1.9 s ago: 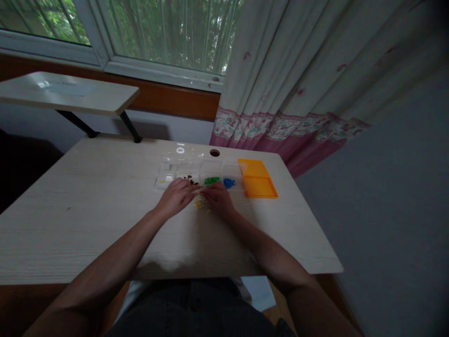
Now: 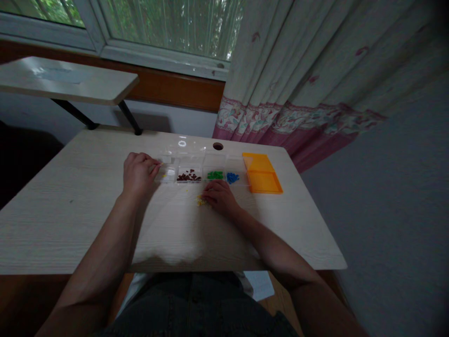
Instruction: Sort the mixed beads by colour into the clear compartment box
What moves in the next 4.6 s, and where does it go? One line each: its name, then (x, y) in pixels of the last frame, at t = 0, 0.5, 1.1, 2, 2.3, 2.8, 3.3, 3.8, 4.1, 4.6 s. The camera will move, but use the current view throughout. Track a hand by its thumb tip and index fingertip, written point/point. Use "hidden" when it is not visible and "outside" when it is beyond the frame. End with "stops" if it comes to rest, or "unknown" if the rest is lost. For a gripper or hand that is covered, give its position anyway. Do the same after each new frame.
small yellow bead: hidden hidden (206, 191) (203, 190) (199, 186) (187, 178) (170, 166) hidden hidden hidden
left hand: (161, 165)/(159, 164) (163, 171)/(159, 171) (181, 176)/(181, 177) (201, 194)/(203, 193) (198, 190)/(199, 189) (186, 178)/(187, 178) (169, 167)/(168, 167) (165, 169)/(162, 170) (164, 170)/(161, 171) (181, 175)/(184, 173)

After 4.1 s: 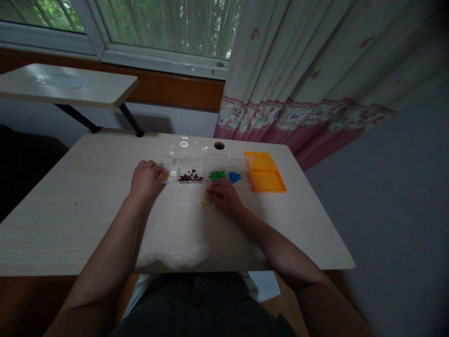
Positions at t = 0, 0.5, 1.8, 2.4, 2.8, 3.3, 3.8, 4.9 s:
small yellow bead: hidden (209, 189) (205, 188) (181, 172) (168, 173) hidden hidden hidden
left hand: (165, 171)/(163, 172) (183, 176)/(185, 174) (202, 191)/(206, 187) (181, 174)/(182, 173) (167, 173)/(166, 175) (166, 172)/(164, 175) (167, 172)/(164, 175) (206, 194)/(203, 190)

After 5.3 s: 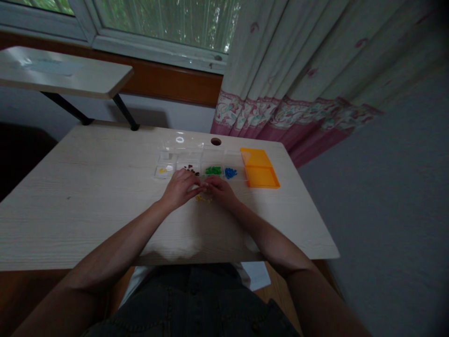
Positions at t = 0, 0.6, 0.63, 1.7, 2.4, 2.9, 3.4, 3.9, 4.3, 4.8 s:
small yellow bead: (203, 185) (203, 181) (203, 181) (169, 161) hidden hidden hidden hidden hidden hidden
left hand: (203, 189)/(199, 186) (199, 185)/(201, 182) (199, 185)/(200, 182) (169, 162)/(166, 164) (163, 162)/(160, 165) (164, 164)/(161, 168) (197, 186)/(196, 183) (204, 188)/(199, 183) (203, 185)/(199, 181) (195, 179)/(194, 178)
right hand: (205, 185)/(202, 188) (206, 184)/(200, 186) (206, 185)/(200, 186) (189, 205)/(187, 184) (197, 193)/(194, 191) (197, 192)/(198, 190) (203, 182)/(204, 185) (204, 184)/(205, 185) (207, 181)/(202, 185) (202, 186)/(198, 186)

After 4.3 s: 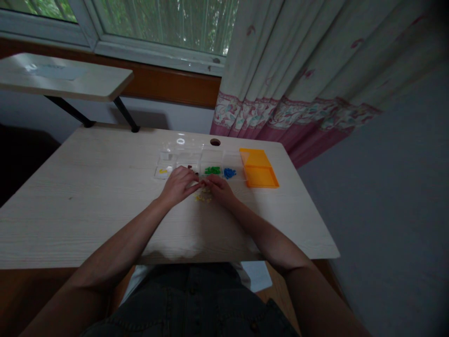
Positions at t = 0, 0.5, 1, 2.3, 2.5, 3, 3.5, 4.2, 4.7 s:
small yellow bead: (202, 182) (196, 177) (171, 162) hidden hidden hidden hidden hidden hidden
left hand: (202, 185)/(198, 181) (194, 179)/(193, 178) (171, 163)/(169, 165) (173, 164)/(171, 166) (173, 164)/(171, 166) (171, 164)/(170, 166) (167, 164)/(164, 169) (165, 161)/(159, 169) (202, 190)/(196, 187)
right hand: (205, 181)/(201, 186) (201, 186)/(197, 186) (198, 203)/(196, 194) (202, 194)/(203, 187) (202, 192)/(199, 189) (201, 191)/(199, 189) (201, 191)/(201, 189) (207, 184)/(207, 185) (203, 183)/(205, 187)

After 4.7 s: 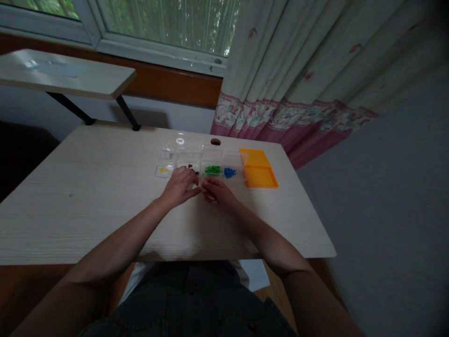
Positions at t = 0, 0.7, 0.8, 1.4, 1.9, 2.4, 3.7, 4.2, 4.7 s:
small yellow bead: (202, 186) (200, 183) (198, 181) (192, 174) hidden hidden hidden hidden hidden
left hand: (203, 189)/(197, 185) (199, 185)/(197, 185) (196, 182)/(196, 184) (192, 175)/(190, 177) (193, 176)/(191, 179) (198, 183)/(200, 176) (177, 165)/(177, 167) (163, 158)/(165, 163) (165, 161)/(161, 167)

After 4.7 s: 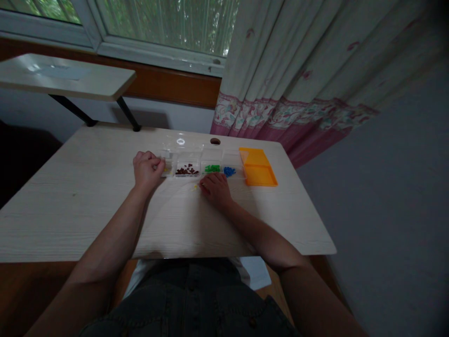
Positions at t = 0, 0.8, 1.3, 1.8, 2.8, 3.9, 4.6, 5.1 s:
small yellow bead: hidden (201, 182) (200, 184) (201, 183) (173, 159) hidden hidden hidden
left hand: (165, 160)/(161, 167) (202, 189)/(200, 180) (200, 189)/(199, 183) (200, 188)/(197, 187) (173, 161)/(173, 159) (164, 158)/(162, 165) (164, 157)/(158, 168) (202, 191)/(197, 184)

